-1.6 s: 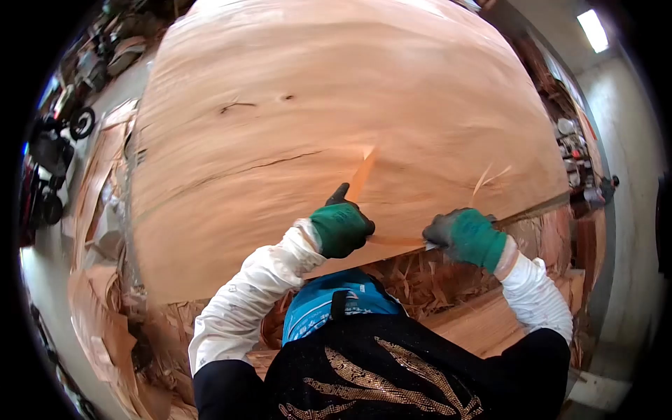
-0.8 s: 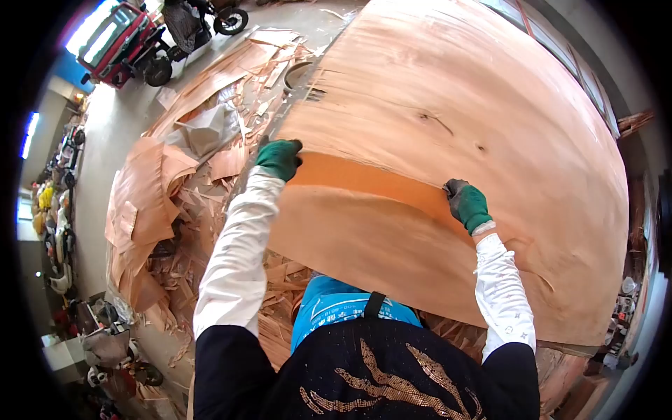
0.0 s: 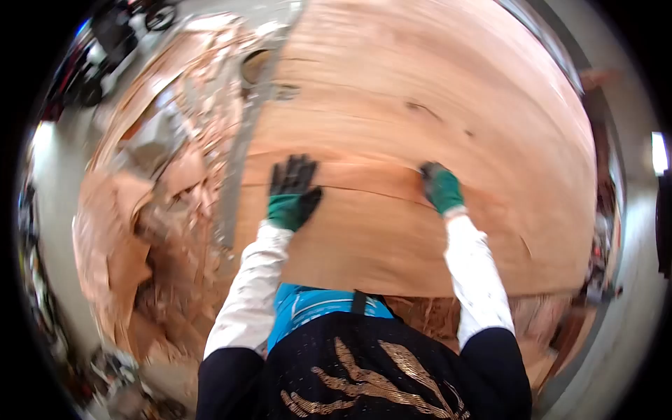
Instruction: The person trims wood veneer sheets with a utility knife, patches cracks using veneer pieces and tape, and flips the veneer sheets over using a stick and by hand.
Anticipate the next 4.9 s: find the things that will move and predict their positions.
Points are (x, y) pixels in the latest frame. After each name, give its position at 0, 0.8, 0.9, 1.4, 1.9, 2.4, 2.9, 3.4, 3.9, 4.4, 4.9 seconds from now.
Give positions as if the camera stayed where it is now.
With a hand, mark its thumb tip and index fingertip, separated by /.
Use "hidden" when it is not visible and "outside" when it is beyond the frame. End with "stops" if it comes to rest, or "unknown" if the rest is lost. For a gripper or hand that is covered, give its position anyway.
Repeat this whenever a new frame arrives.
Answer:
utility knife: (425, 176) (432, 186) (399, 176) (292, 141) (325, 148) (468, 191) (404, 185) (314, 182) (316, 179) (365, 178) (494, 219)
long veneer strip: (362, 173) (350, 170) (337, 167) (358, 171) (364, 181) stops
left hand: (316, 190)/(315, 164) (308, 179)/(306, 159) (286, 172)/(279, 154) (277, 174)/(272, 158) (281, 176)/(271, 147) (273, 173)/(266, 146) (280, 174)/(268, 147) (256, 161)/(266, 155) (259, 163)/(264, 156) (287, 174)/(262, 150) (275, 171)/(255, 152)
right hand: (427, 173)/(423, 169) (433, 198)/(433, 181) (405, 186)/(401, 170) (261, 155)/(252, 147) (285, 161)/(282, 155) (439, 184)/(436, 181) (492, 240)/(490, 233) (272, 183)/(263, 181) (276, 183)/(270, 181) (330, 185)/(323, 181) (466, 216)/(463, 215)

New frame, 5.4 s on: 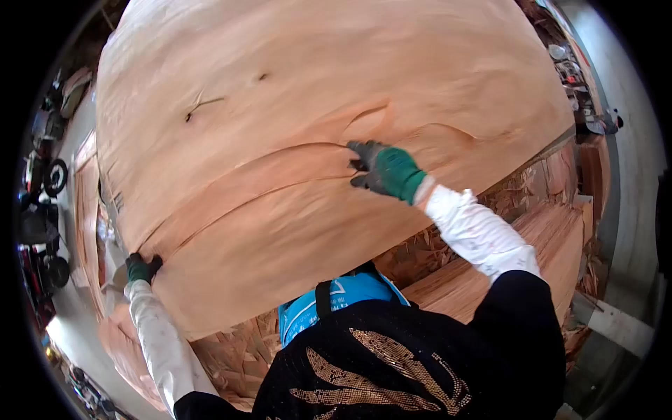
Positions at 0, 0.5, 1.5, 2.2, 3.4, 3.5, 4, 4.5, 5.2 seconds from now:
utility knife: (399, 155) (435, 170) (231, 152) (192, 95) (234, 75) (234, 61) (199, 86) (203, 98) (190, 120)
tapered veneer offcut: (365, 124) (365, 124) (197, 167) (164, 131) (188, 118) (191, 114) (220, 88) (190, 108) (160, 109)
left hand: (155, 258)/(136, 254) (157, 256)/(139, 257) (158, 258)/(136, 253) (134, 243)/(123, 231) (187, 138)/(183, 119) (187, 138)/(183, 119) (186, 136)/(181, 122) (186, 137)/(183, 119) (143, 156)/(138, 155)
right hand: (359, 166)/(352, 157) (442, 177)/(436, 167) (244, 149)/(231, 152) (200, 99)/(198, 93) (205, 107)/(201, 108) (213, 95)/(209, 95) (179, 121)/(173, 122) (216, 102)/(210, 97) (201, 120)/(198, 120)

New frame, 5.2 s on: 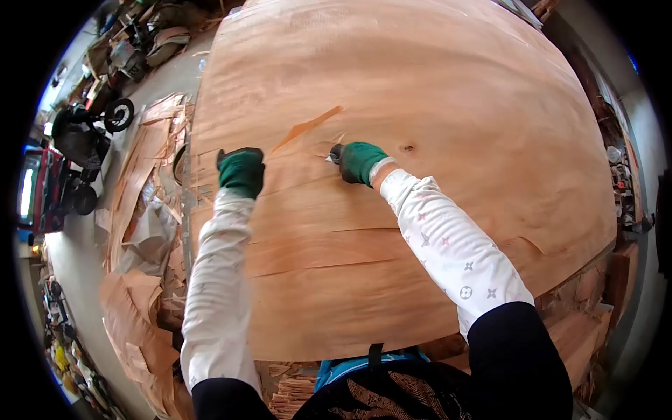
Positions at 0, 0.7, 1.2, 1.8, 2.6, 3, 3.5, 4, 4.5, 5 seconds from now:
utility knife: (332, 157) (344, 154) (245, 416) hidden hidden (422, 262) (413, 135) (399, 131) (414, 125) (429, 130)
tapered veneer offcut: (302, 128) (242, 347) outside outside hidden hidden hidden hidden hidden hidden
tiny veneer piece: hidden hidden hidden hidden (331, 319) (392, 263) (404, 150) (398, 147) (401, 148) (400, 143)
left hand: (262, 166)/(257, 162) outside outside outside (329, 390)/(331, 382) (285, 385)/(287, 387) (306, 409)/(308, 412) (305, 405)/(306, 407) (297, 405)/(295, 407) (274, 390)/(270, 391)
right hand: (346, 165)/(338, 160) (344, 150)/(336, 146) (220, 416)/(207, 404) outside/(245, 411) (333, 338)/(336, 336) (408, 273)/(398, 272) (415, 155)/(418, 149) (403, 145)/(408, 135) (408, 146)/(414, 142) (425, 142)/(423, 139)

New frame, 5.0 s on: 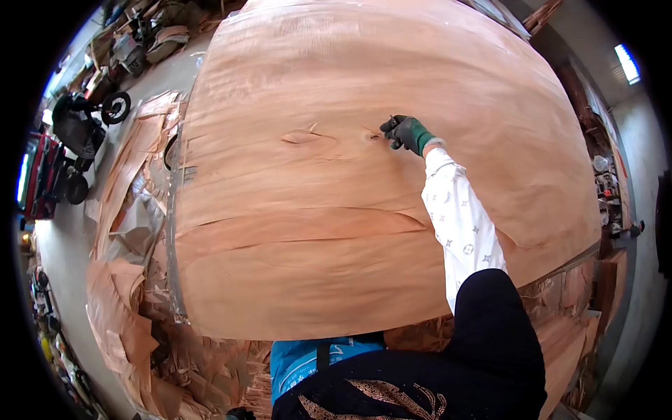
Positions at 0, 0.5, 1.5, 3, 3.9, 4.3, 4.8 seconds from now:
utility knife: (394, 120) hidden hidden (145, 178) hidden hidden hidden
white tape strip: hidden hidden hidden (142, 174) (229, 103) (548, 245) (324, 381)
left hand: (244, 376)/(240, 378) (149, 309)/(153, 315) (181, 210)/(180, 212) (145, 188)/(150, 186) (174, 169)/(167, 156) (149, 156)/(142, 139) (294, 384)/(305, 378)
right hand: (390, 130)/(388, 128) (285, 192)/(291, 185) (170, 269)/(169, 261) (144, 171)/(149, 166) (255, 17)/(264, 12) outside (344, 393)/(351, 386)

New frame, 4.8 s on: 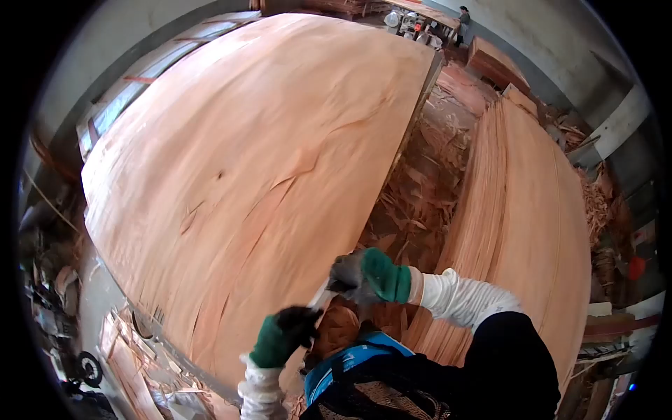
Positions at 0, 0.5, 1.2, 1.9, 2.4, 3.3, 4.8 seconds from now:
utility knife: hidden hidden (323, 178) (314, 91) (319, 114) (328, 159) (232, 269)
white tape strip: (321, 297) (401, 274) (369, 215) (343, 169) (327, 146) (334, 200) (254, 303)
left hand: (310, 321)/(315, 313) (262, 342)/(245, 333) (335, 209)/(323, 198) (349, 176)/(350, 177) (330, 146)/(328, 153) (300, 183)/(289, 184) (220, 284)/(219, 283)
right hand: (341, 288)/(339, 280) (417, 194)/(418, 191) (332, 191)/(329, 193) (314, 90)/(319, 90) (336, 132)/(323, 130) (308, 187)/(295, 183) (230, 264)/(215, 261)

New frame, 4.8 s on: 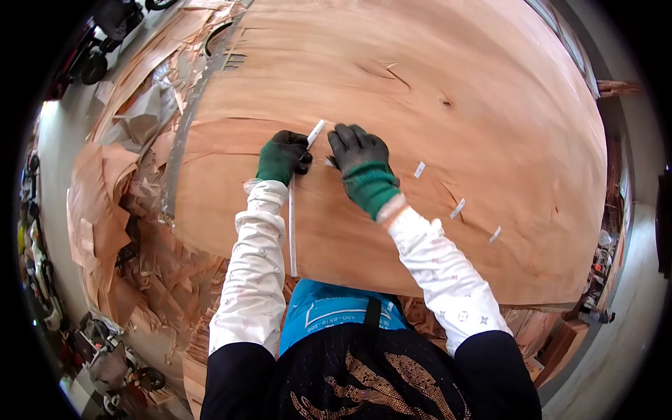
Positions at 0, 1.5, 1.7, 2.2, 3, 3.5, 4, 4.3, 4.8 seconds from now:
utility knife: (332, 163) (272, 137) (250, 164) (202, 138) (239, 149) (350, 132) (431, 112) (422, 106) (452, 89)
white tape strip: (293, 199) (172, 206) (149, 229) (184, 185) (175, 172) (232, 115) (377, 68) (373, 77) (403, 81)
left hand: (306, 145)/(306, 141) (168, 160)/(166, 162) (137, 189)/(141, 188) (184, 134)/(189, 131) (173, 178)/(179, 181) (220, 131)/(226, 130) (375, 68)/(367, 67) (376, 79)/(369, 75) (400, 80)/(397, 83)
right hand: (337, 157)/(337, 135) (227, 134)/(224, 121) (207, 159)/(204, 144) (203, 134)/(196, 117) (199, 164)/(195, 151) (289, 114)/(298, 106) (392, 95)/(388, 81) (380, 83)/(377, 70) (451, 92)/(452, 75)

